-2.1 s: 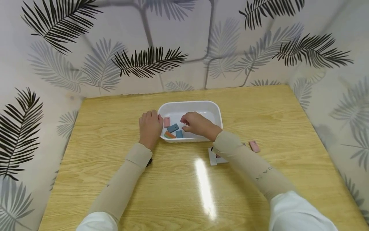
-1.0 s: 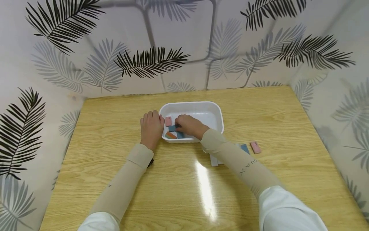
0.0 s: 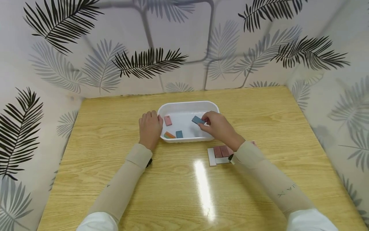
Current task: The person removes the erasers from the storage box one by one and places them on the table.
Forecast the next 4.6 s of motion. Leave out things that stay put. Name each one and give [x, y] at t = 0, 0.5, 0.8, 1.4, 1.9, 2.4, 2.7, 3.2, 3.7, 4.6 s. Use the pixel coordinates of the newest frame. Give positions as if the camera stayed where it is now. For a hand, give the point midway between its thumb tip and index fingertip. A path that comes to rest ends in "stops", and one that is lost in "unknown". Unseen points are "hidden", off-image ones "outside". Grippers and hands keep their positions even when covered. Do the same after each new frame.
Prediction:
blue eraser: [198, 121] [228, 124] [245, 134] [261, 143] [259, 144] stops
right hand: [201, 123] [228, 127] [243, 135] [258, 144] [257, 146] [257, 147] [255, 146] [250, 140] [205, 129] [173, 135]

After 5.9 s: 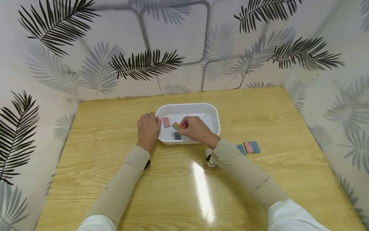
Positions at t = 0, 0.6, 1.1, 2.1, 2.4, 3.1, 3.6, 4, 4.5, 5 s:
orange and green eraser: [178, 127] [210, 125] [239, 138] [249, 158] stops
right hand: [182, 129] [213, 128] [238, 139] [248, 156] [246, 157] [245, 156] [243, 141] [223, 131] [192, 130] [179, 132]

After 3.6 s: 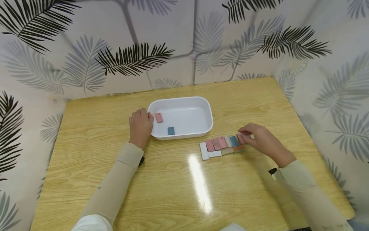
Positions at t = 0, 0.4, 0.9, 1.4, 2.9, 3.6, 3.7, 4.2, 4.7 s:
blue eraser: [171, 131] [171, 131] [171, 131] [171, 132] [174, 118] [205, 129] [211, 131] [233, 138] [250, 143]
right hand: [236, 133] [215, 124] [185, 125] [172, 128] [174, 118] [203, 129] [208, 131] [229, 137] [243, 143]

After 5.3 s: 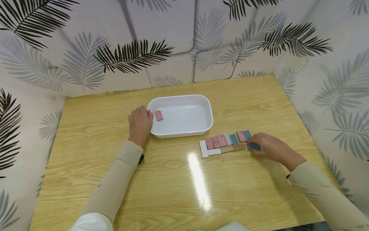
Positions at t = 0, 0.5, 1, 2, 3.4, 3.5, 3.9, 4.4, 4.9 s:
pink eraser: [159, 116] [159, 116] [159, 116] [159, 116] [161, 115] [161, 114] [167, 112] [190, 111] [220, 112]
right hand: [246, 145] [242, 145] [242, 144] [191, 126] [166, 116] [165, 116] [171, 115] [192, 113] [217, 114]

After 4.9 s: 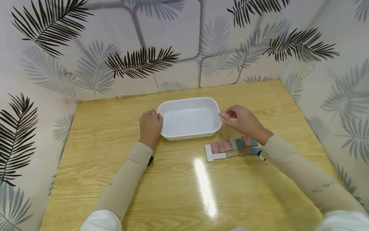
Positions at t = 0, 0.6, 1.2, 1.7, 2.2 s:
pink eraser: [225, 116] [254, 130] [261, 138] stops
right hand: [222, 118] [250, 130] [257, 138] [256, 139] [256, 135]

